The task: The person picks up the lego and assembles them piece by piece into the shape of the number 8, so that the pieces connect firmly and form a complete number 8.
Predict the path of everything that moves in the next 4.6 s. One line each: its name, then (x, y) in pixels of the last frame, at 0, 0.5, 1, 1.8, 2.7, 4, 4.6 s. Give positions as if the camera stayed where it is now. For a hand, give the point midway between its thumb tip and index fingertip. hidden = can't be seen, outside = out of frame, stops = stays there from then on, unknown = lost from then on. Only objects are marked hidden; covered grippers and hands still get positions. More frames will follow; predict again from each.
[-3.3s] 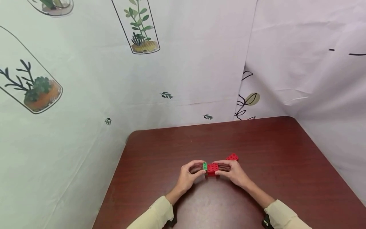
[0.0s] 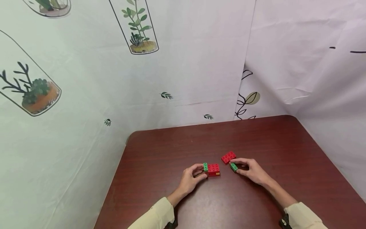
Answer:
small green lego brick: (234, 167) (228, 163) (221, 163) (218, 165) stops
right hand: (232, 169) (226, 165) (219, 165) (215, 168) (213, 168) (213, 169) (216, 169)

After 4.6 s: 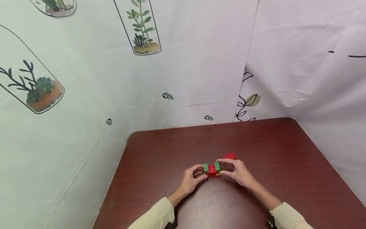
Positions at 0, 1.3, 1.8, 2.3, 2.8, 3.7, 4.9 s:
wide red lego brick: (230, 156) (229, 159) (229, 159) (229, 161) (227, 162) (221, 156) (213, 164)
right hand: (216, 169) (230, 158) (230, 158) (229, 160) (229, 160) (223, 157) (214, 167)

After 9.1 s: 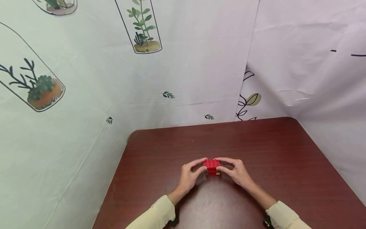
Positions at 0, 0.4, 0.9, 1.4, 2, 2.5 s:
small green lego brick: hidden hidden hidden hidden (217, 165) (216, 157)
wide red lego brick: (212, 163) (212, 163) (212, 164) (212, 164) (212, 159) (210, 153)

